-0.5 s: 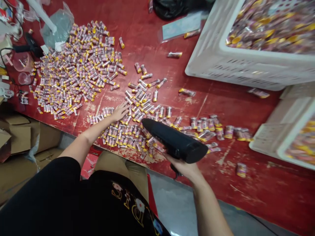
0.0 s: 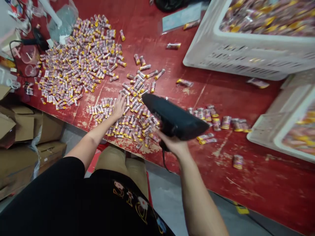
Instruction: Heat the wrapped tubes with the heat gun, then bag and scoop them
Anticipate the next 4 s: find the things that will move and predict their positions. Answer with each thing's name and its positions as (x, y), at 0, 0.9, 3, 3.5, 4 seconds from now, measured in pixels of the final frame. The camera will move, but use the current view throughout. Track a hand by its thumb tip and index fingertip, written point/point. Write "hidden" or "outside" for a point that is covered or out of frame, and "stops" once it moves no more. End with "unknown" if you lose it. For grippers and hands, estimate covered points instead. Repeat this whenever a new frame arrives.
black heat gun: (170, 124) (176, 117) (177, 147) (176, 155) (175, 163)
batch of wrapped pink tubes with yellow caps: (135, 111) (132, 120) (148, 110) (147, 116) (145, 112)

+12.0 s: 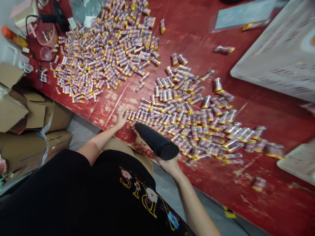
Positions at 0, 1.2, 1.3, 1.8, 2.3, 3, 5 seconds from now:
black heat gun: (157, 142) (200, 143) (197, 138) (190, 127) (200, 119) (195, 140) (214, 145)
batch of wrapped pink tubes with yellow caps: (185, 115) (188, 108) (188, 108) (185, 107) (188, 104) (185, 107) (187, 108)
left hand: (129, 112)/(130, 109) (143, 109)/(147, 107) (144, 109)/(147, 105) (142, 100)/(141, 92) (143, 102)/(144, 97) (145, 127)/(148, 117) (150, 114)/(149, 106)
right hand: (153, 153)/(156, 146) (180, 149)/(182, 147) (179, 144)/(180, 143) (175, 137)/(177, 135) (180, 131)/(181, 128) (178, 150)/(179, 149) (195, 157)/(196, 150)

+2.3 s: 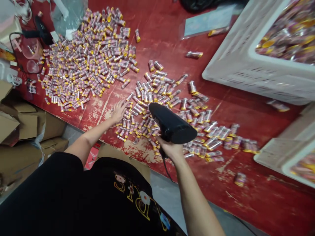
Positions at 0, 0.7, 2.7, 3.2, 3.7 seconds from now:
black heat gun: (172, 125) (170, 145) (186, 149) (214, 150) (191, 141)
left hand: (126, 111)/(127, 104) (131, 133)/(133, 123) (133, 121)/(133, 113) (161, 123)/(170, 114) (139, 120)/(140, 110)
right hand: (155, 137)/(158, 134) (156, 156)/(159, 154) (171, 161)/(174, 153) (187, 156)/(189, 155) (177, 150)/(178, 146)

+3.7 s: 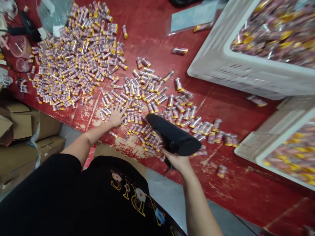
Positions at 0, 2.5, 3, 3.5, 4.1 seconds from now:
black heat gun: (174, 136) hidden (218, 108) (226, 107) (154, 124)
batch of wrapped pink tubes with yellow caps: (153, 110) (143, 117) (150, 117) (149, 119) (153, 116)
left hand: (128, 117)/(129, 107) (116, 92)/(117, 89) (115, 100)/(115, 96) (104, 110)/(104, 105) (104, 117)/(99, 112)

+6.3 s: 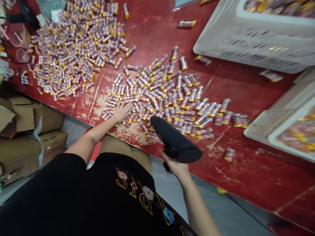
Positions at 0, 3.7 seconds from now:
black heat gun: (176, 142) (182, 165)
left hand: (132, 114)/(135, 105) (119, 135)/(118, 125)
right hand: (161, 151)/(164, 150) (166, 171)/(170, 169)

